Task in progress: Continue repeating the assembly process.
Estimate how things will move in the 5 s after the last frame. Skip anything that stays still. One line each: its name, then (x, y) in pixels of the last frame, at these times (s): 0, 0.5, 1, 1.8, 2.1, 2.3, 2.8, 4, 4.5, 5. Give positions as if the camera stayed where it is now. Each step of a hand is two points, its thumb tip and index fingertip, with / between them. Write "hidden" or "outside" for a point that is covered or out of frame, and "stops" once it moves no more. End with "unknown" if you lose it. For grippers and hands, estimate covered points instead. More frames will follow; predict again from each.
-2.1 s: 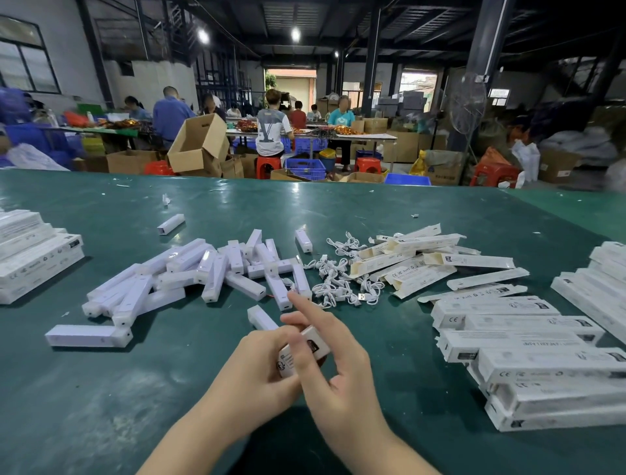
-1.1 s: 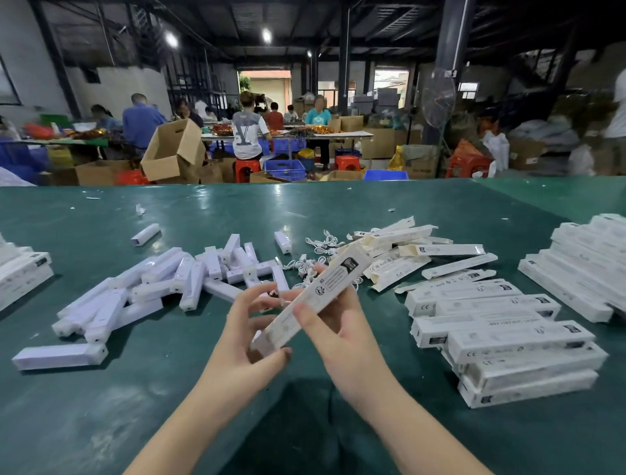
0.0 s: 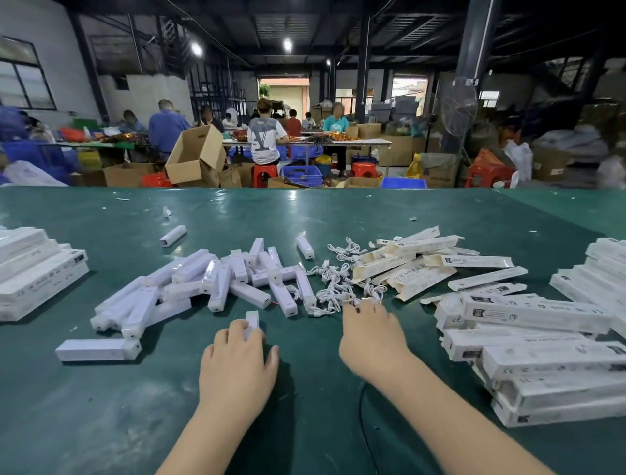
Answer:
white printed lamp box: (381, 265) (377, 258) (297, 255) (273, 321) (286, 324) (289, 326) (288, 323) (291, 327) (323, 324) (284, 309)
left hand: (277, 338)/(264, 333) (282, 335)/(273, 330) (283, 313)/(289, 318) (281, 307)/(290, 313) (288, 315)/(297, 322) (286, 316)/(292, 323) (281, 312)/(291, 323) (286, 314)/(294, 325) (317, 341)/(319, 350) (251, 343)/(235, 350)
right hand: (354, 328)/(349, 303) (371, 292)/(349, 274) (326, 273)/(318, 264) (309, 362)/(312, 356) (304, 368)/(302, 364) (303, 368)/(299, 366) (301, 370)/(295, 367) (295, 377)/(303, 329) (284, 405)/(312, 303) (308, 376)/(301, 329)

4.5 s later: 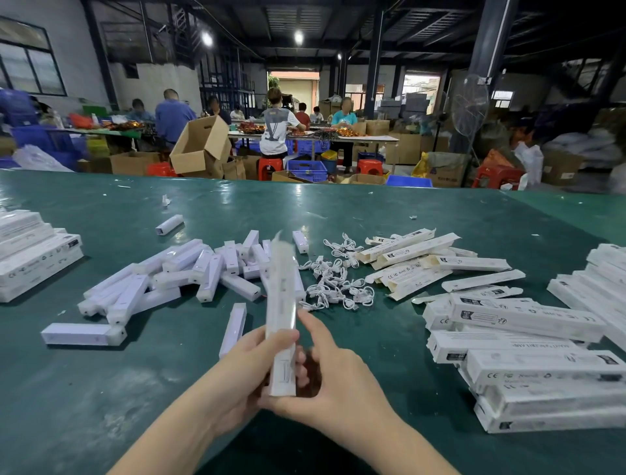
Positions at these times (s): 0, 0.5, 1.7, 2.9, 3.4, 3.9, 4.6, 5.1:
white printed lamp box: (282, 318) (259, 301) (296, 334) (296, 330) (294, 332) (262, 301) (275, 308) (266, 338)
white LED bar lamp: (233, 330) (233, 330) (389, 286) (334, 311) hidden hidden hidden hidden
coiled white USB cable: hidden hidden hidden hidden hidden (357, 299) (316, 344) (297, 356)
left hand: (299, 337)/(299, 345) (234, 335)/(217, 341) (287, 354)/(259, 357) (284, 350)/(266, 353) (287, 351)/(267, 353) (252, 324)/(237, 338) (253, 331)/(238, 340) (300, 348)/(303, 349)
right hand: (257, 399)/(294, 297) (287, 371)/(283, 323) (398, 278)/(421, 263) (353, 301)/(366, 286) (336, 313)/(327, 294) (341, 329)/(341, 304) (317, 339)/(308, 328) (326, 358)/(305, 352)

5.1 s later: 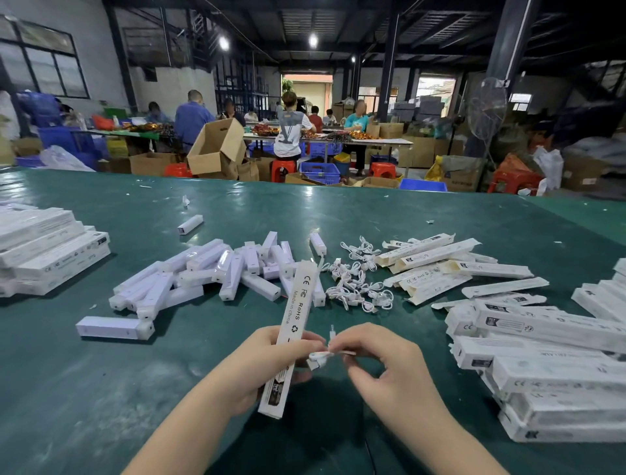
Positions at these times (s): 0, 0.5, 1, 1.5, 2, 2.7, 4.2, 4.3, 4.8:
white printed lamp box: (291, 338) (299, 342) (296, 342) (301, 347) (328, 340) (326, 350) (319, 382) (319, 382) (322, 385)
coiled white USB cable: (322, 356) (328, 369) (326, 363) (345, 355) (383, 314) (379, 341) (392, 354) (389, 351) hidden
left hand: (324, 349)/(326, 350) (335, 370)/(334, 362) (338, 367)/(334, 358) (332, 351)/(332, 357) (306, 356)/(302, 356) (307, 364)/(305, 358) (343, 368)/(327, 394) (341, 371)/(330, 393) (335, 381)/(335, 401)
right hand: (350, 360)/(331, 353) (334, 389)/(312, 336) (328, 377)/(322, 352) (350, 352)/(343, 348) (390, 315)/(391, 303) (378, 332)/(375, 329) (380, 340)/(370, 334) (380, 340)/(371, 336) (386, 357)/(378, 350)

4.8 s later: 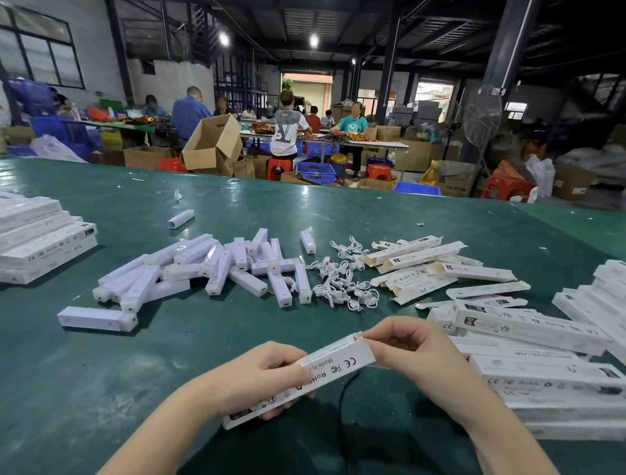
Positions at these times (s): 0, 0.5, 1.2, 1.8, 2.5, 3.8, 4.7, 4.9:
white printed lamp box: (300, 379) (300, 360) (293, 358) (313, 347) (315, 340) (317, 335) (336, 330) (349, 328)
left hand: (314, 375)/(313, 395) (311, 348)/(314, 374) (311, 346)/(313, 372) (314, 357)/(300, 366) (309, 358)/(291, 363) (309, 357)/(282, 361) (321, 357)/(302, 360) (330, 363)/(325, 355)
right hand: (364, 352)/(356, 346) (362, 327)/(346, 305) (337, 338)/(337, 314) (354, 320)/(346, 319) (346, 321)/(335, 296) (360, 330)/(348, 305) (313, 347)/(337, 300) (342, 328)/(342, 308)

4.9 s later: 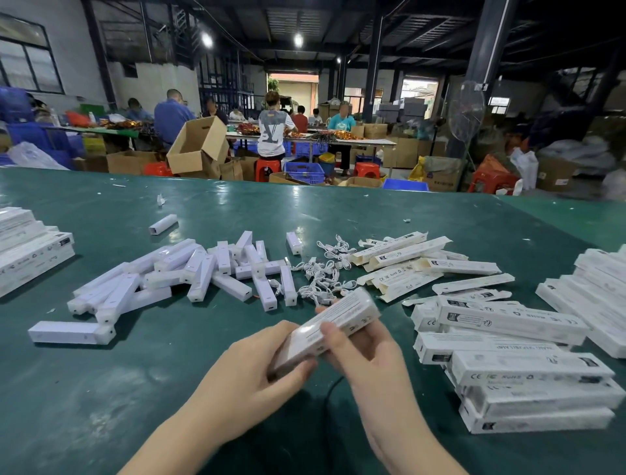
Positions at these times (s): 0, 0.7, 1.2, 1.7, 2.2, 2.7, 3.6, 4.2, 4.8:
white printed lamp box: (325, 331) (454, 334) (516, 338) stops
white printed lamp box: (410, 285) (410, 285) (410, 285) (410, 285) (410, 285) (403, 279) (266, 344) (258, 316) (239, 315)
left hand: (311, 367)/(306, 358) (301, 363)/(310, 326) (297, 366)/(310, 356) (294, 365)/(306, 361) (293, 360)/(302, 362) (288, 352)/(294, 351) (295, 345)/(296, 355) (275, 320)/(292, 317) (259, 299)/(269, 310)
right hand: (322, 330)/(323, 310) (379, 305)/(369, 300) (380, 308)/(356, 306) (402, 316)/(414, 296) (344, 320)/(357, 303) (368, 312)/(375, 299) (254, 400)/(286, 422) (275, 382)/(277, 363) (294, 363)/(292, 355)

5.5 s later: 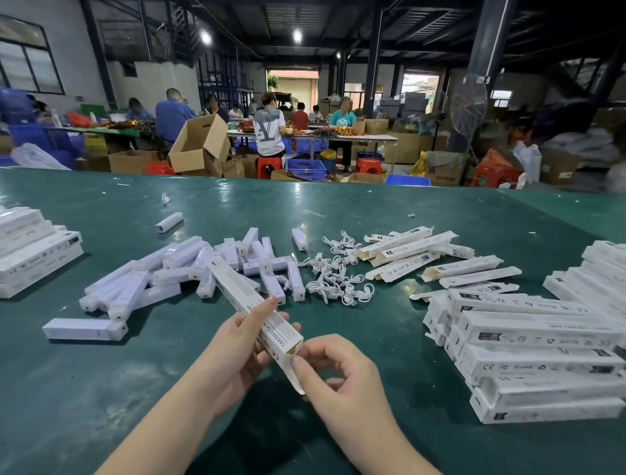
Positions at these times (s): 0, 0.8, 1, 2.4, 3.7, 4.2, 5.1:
white printed lamp box: (254, 307) (253, 303) (253, 305) (270, 316) (273, 315) (274, 323) (165, 305)
left hand: (277, 299)/(283, 312) (277, 301)/(284, 306) (278, 301)/(283, 305) (294, 317)/(302, 325) (301, 322)/(301, 327) (300, 325)/(312, 335) (163, 331)/(147, 336)
right hand: (289, 367)/(290, 363) (292, 369)/(286, 368) (296, 357)/(293, 361) (283, 379)/(320, 351) (275, 381)/(291, 345) (286, 371)/(296, 350) (293, 379)/(286, 380)

